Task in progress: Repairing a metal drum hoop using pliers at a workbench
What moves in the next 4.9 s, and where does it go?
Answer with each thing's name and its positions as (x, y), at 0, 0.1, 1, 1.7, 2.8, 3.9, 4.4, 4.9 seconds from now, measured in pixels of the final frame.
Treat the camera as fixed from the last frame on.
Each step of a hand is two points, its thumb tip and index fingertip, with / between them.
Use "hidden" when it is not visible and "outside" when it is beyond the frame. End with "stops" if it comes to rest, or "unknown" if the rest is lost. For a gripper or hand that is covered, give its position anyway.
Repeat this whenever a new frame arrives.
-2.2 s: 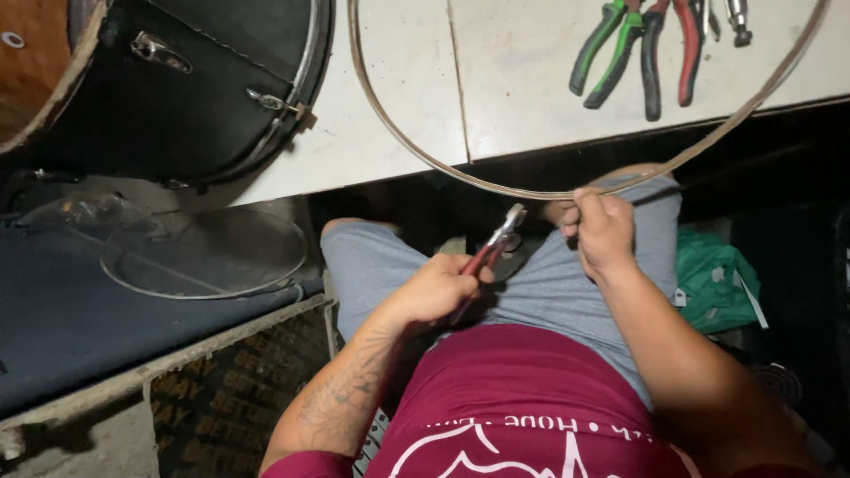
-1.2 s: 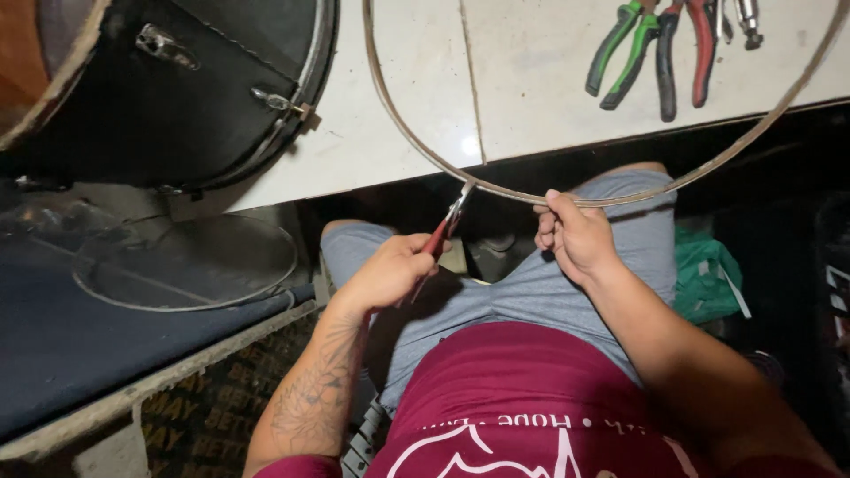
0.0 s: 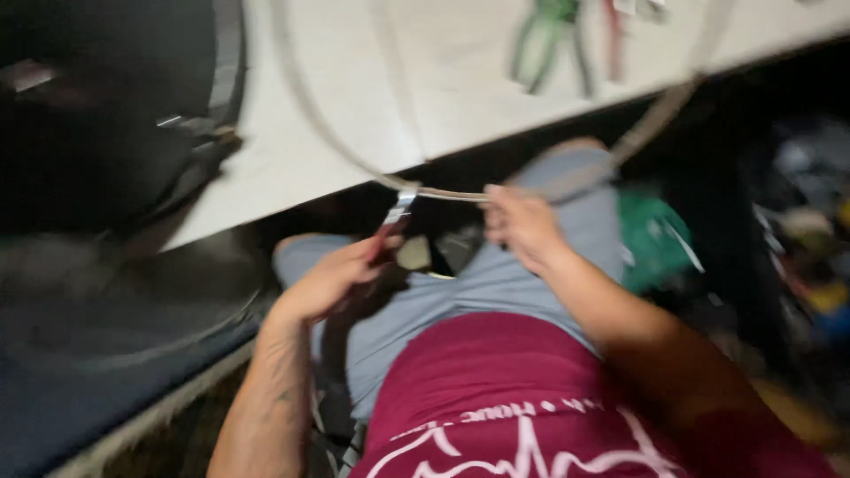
metal drum hoop: (498, 40) (423, 43) (523, 56) (528, 39) (503, 7) (492, 3) outside outside
dark red-handled slip-joint pliers: (384, 236) (346, 250) (397, 240) (397, 247) (322, 214) (410, 162) (454, 62) (448, 65)
left hand: (383, 277)/(399, 252) (348, 289)/(362, 254) (398, 269)/(404, 263) (400, 281)/(399, 280) (344, 246)/(346, 234) (423, 204)/(415, 190) (461, 105)/(447, 74) (550, 82)/(538, 49)
right hand: (491, 191)/(487, 202) (451, 191)/(451, 204) (502, 192)/(495, 206) (501, 194)/(494, 203) (510, 196)/(515, 212) (493, 218)/(482, 231) (554, 185)/(538, 189) (846, 9)/outside

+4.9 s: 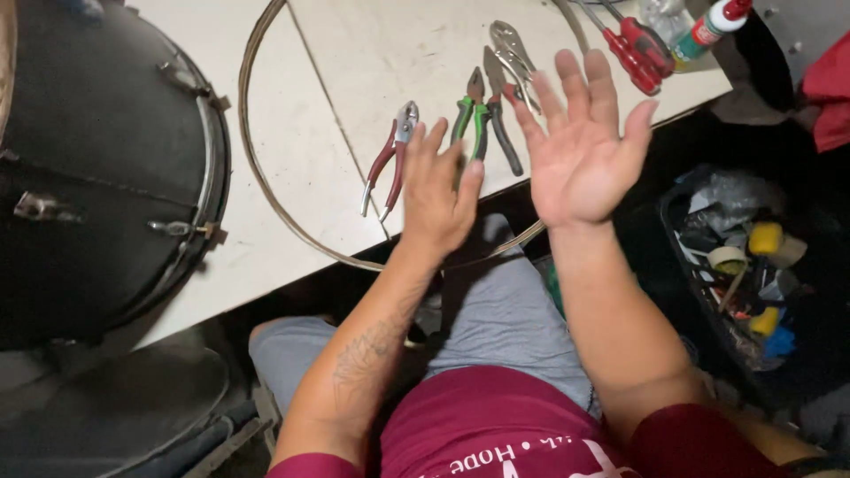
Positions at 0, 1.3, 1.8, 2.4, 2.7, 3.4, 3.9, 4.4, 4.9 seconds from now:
metal drum hoop: (417, 100) (417, 100) (413, 118) stops
dark red-handled slip-joint pliers: (393, 155) (393, 155) (393, 155) (393, 155) (393, 155) (393, 155) (399, 159) (397, 290) (404, 305)
left hand: (475, 167)/(462, 144) (303, 257)/(299, 258) (372, 270)/(361, 278) (337, 243)/(310, 237) (329, 231)/(295, 214) (356, 206)/(332, 184) (401, 182)/(385, 161) (410, 309)/(388, 320) (414, 321)/(409, 323)
right hand: (654, 105)/(594, 56) (546, 209)/(549, 206) (568, 182)/(564, 187) (518, 220)/(519, 223) (480, 244)/(480, 245) (477, 239)/(475, 236) (462, 249)/(458, 234) (468, 250)/(464, 236) (500, 219)/(495, 199)

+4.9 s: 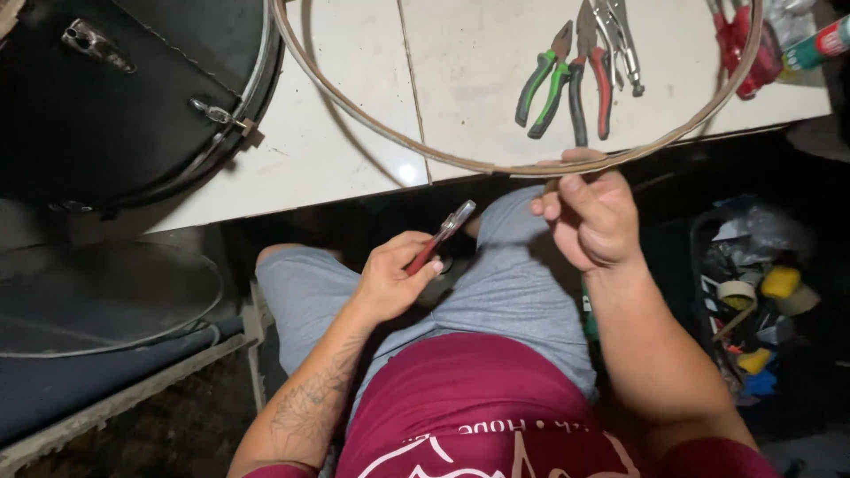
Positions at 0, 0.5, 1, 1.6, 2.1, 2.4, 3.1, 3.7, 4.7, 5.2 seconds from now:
metal drum hoop: (518, 40) (521, 5) outside outside outside outside outside outside outside outside
dark red-handled slip-joint pliers: (433, 247) (430, 248) (447, 198) (464, 135) (471, 128) (473, 121) (479, 125) (482, 140) (460, 133) (456, 153)
left hand: (441, 264)/(435, 265) (427, 268)/(435, 259) (426, 218)/(437, 201) (469, 158)/(480, 139) (470, 144)/(491, 109) (482, 126)/(497, 98) (492, 122)/(490, 119) (485, 138)/(481, 158) (465, 129)/(479, 110) (464, 156)/(476, 132)
right hand: (565, 179)/(566, 156) (625, 134)/(624, 98) (621, 134)/(613, 106) (577, 145)/(581, 118) (552, 153)/(554, 130) (556, 152)/(559, 130) (562, 157)/(562, 134) (568, 161)/(567, 143) (549, 158)/(551, 145) (526, 164)/(514, 188)

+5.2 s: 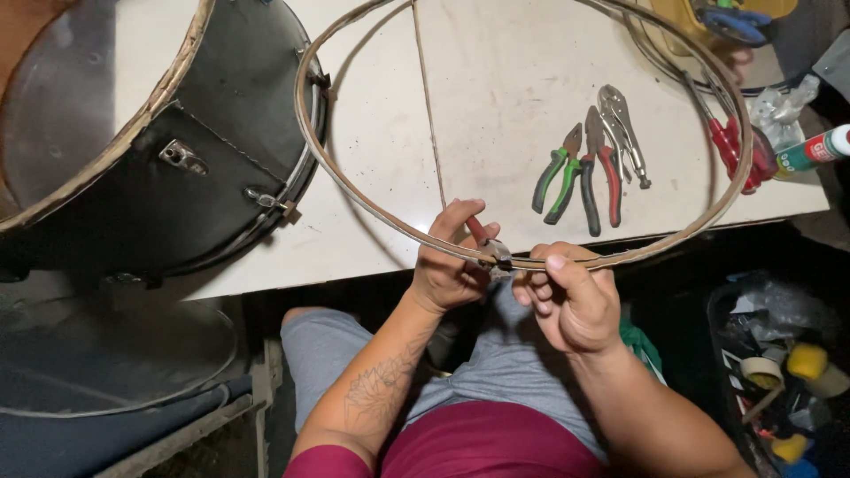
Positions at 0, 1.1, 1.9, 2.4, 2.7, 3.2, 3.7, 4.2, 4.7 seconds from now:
dark red-handled slip-joint pliers: (482, 244) (482, 229) (475, 243) (475, 250) (473, 253) (470, 270) (460, 289) (440, 308) (452, 312)
left hand: (490, 249)/(501, 229) (495, 228)/(496, 193) (479, 235)/(478, 240) (475, 252)/(466, 258) (483, 254)/(469, 265) (470, 274)/(473, 281) (457, 292)/(457, 299) (441, 332)/(453, 320) (453, 329)/(462, 315)
right hand: (550, 264)/(538, 284) (561, 261)/(551, 284) (549, 265)/(542, 292) (548, 269)/(542, 294) (544, 266)/(538, 293) (533, 266)/(529, 293) (515, 276)/(510, 301) (502, 269)/(499, 291) (498, 268)/(492, 286)

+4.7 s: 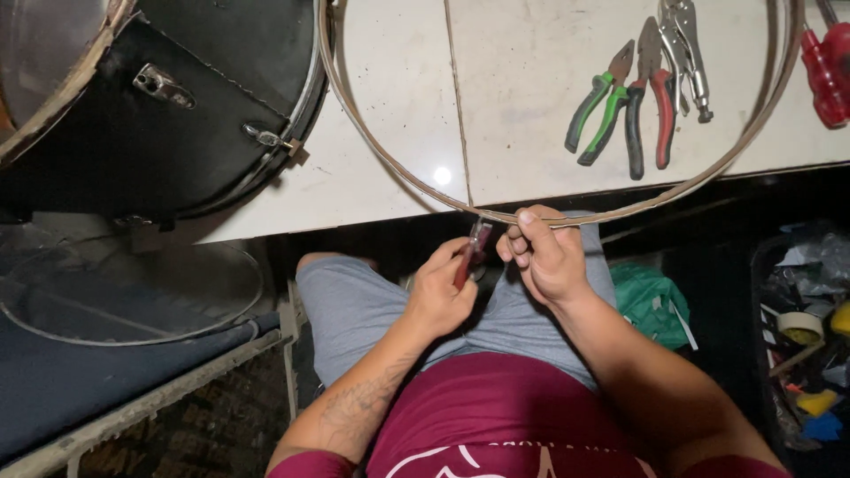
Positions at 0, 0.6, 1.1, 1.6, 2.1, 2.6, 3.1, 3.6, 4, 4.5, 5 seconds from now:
metal drum hoop: (560, 60) (574, 60) (569, 67) (568, 67) (564, 70) (564, 65) (561, 70) (567, 71) (569, 70) (566, 80) (568, 85)
dark red-handled slip-joint pliers: (467, 260) (475, 249) (475, 244) (472, 240) (475, 237) (477, 243) (466, 251) (461, 261) (459, 266) (447, 275) (442, 278)
left hand: (468, 278)/(479, 264) (472, 265)/(474, 265) (477, 258)/(482, 255) (473, 241)/(485, 240) (489, 232)/(501, 228) (480, 247)/(491, 248) (464, 264)/(474, 263) (461, 280)/(474, 283) (461, 291)/(472, 291) (445, 303)/(453, 308) (443, 308)/(446, 314)
right hand: (520, 215)/(513, 235) (526, 237)/(517, 221) (535, 231)/(523, 265) (534, 235)/(525, 269) (534, 238)/(524, 272) (535, 232)/(528, 267) (518, 236)/(515, 272) (513, 235)/(513, 270) (514, 234)/(511, 265) (494, 235)/(493, 264) (490, 234)/(490, 263)

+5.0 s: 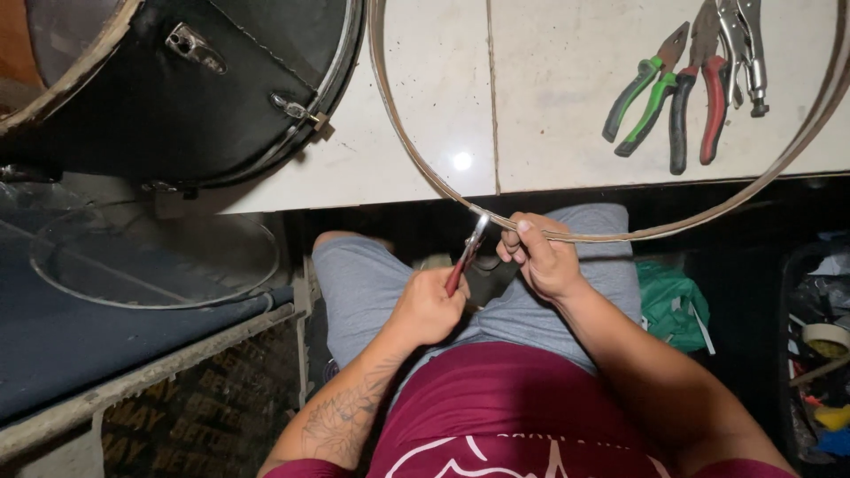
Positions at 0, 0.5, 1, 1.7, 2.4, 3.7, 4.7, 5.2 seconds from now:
metal drum hoop: (615, 64) (617, 63) (620, 68) (613, 72) (633, 54) (640, 55) (632, 61) (643, 60)
dark red-handled slip-joint pliers: (462, 263) (448, 258) (461, 248) (464, 249) (495, 232) (502, 230) (480, 249) (470, 255)
left hand: (461, 293)/(464, 299) (450, 295)/(456, 290) (461, 276)/(466, 275) (462, 277)/(468, 273) (498, 248)/(502, 243) (503, 233)/(518, 232) (483, 263)/(491, 271) (466, 282)/(480, 280)
right hand: (517, 220)/(514, 250) (528, 209)/(523, 228) (527, 211)/(521, 226) (546, 213)/(531, 214) (551, 233)/(544, 208) (559, 246)/(547, 221) (528, 239)/(525, 227) (518, 230)/(517, 218)

